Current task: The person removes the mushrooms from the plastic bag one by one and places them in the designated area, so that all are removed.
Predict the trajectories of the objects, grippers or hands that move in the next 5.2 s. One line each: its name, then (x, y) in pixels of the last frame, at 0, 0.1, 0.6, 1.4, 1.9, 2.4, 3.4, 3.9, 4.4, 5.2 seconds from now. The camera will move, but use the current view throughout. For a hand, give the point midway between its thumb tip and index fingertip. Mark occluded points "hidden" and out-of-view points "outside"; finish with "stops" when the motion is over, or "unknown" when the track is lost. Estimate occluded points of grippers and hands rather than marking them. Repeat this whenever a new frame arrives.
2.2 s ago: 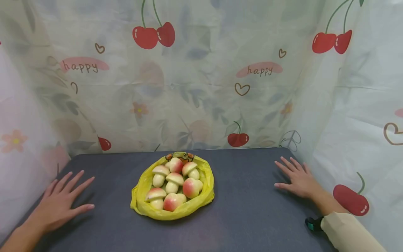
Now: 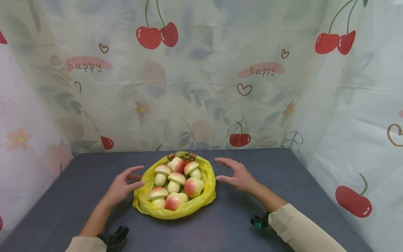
red and cream toy mushroom: (194, 187) (194, 187) (194, 187) (192, 188) (193, 186) (196, 170) (212, 153) (217, 153) (218, 156) (219, 156)
right hand: (215, 168) (213, 168) (200, 171) (193, 183) (193, 183) (196, 168) (212, 152) (216, 151) (218, 153) (223, 152)

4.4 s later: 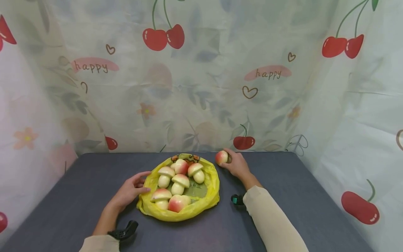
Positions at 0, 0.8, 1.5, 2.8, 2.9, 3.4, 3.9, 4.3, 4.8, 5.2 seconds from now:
red and cream toy mushroom: (196, 172) (196, 172) (196, 172) (196, 172) (196, 173) (196, 172) (201, 160) (212, 151) (228, 147) (240, 151)
right hand: (221, 155) (227, 154) (217, 145) (190, 167) (191, 170) (193, 170) (198, 159) (208, 150) (224, 146) (235, 148)

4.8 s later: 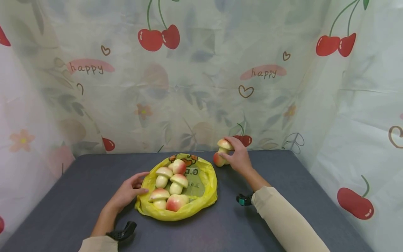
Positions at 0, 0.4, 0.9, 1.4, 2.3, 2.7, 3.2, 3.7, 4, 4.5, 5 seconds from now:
red and cream toy mushroom: (224, 146) (236, 150) (246, 154) (248, 156) (242, 157) stops
right hand: (221, 145) (233, 147) (243, 150) (247, 151) (241, 152) (243, 150) (235, 139) (216, 129) (203, 128) (186, 139) (178, 157)

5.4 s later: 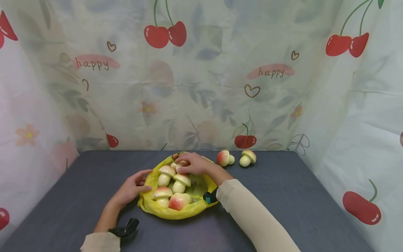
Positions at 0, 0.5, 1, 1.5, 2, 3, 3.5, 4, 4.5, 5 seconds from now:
red and cream toy mushroom: (180, 167) (184, 167) (191, 170) (194, 169) (202, 161) (239, 142) (257, 144) (268, 150) (269, 158) (266, 159)
right hand: (178, 165) (183, 167) (189, 170) (194, 168) (202, 159) (237, 142) (254, 143) (264, 149) (265, 155) (263, 155)

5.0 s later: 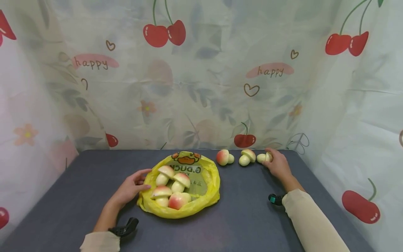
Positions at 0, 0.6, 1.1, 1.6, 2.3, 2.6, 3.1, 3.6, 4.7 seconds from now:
right hand: (262, 154) (261, 154) (259, 151) (253, 152) (226, 160) (213, 165) (196, 171) (182, 171) (182, 174)

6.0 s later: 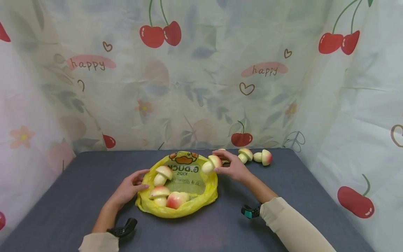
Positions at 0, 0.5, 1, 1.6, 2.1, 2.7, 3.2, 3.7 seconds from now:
red and cream toy mushroom: (212, 165) (230, 156) (252, 145) (272, 143) (282, 147) (285, 156) (282, 158) (282, 158)
right hand: (213, 159) (232, 152) (254, 141) (274, 140) (282, 144) (283, 152) (281, 154) (280, 155)

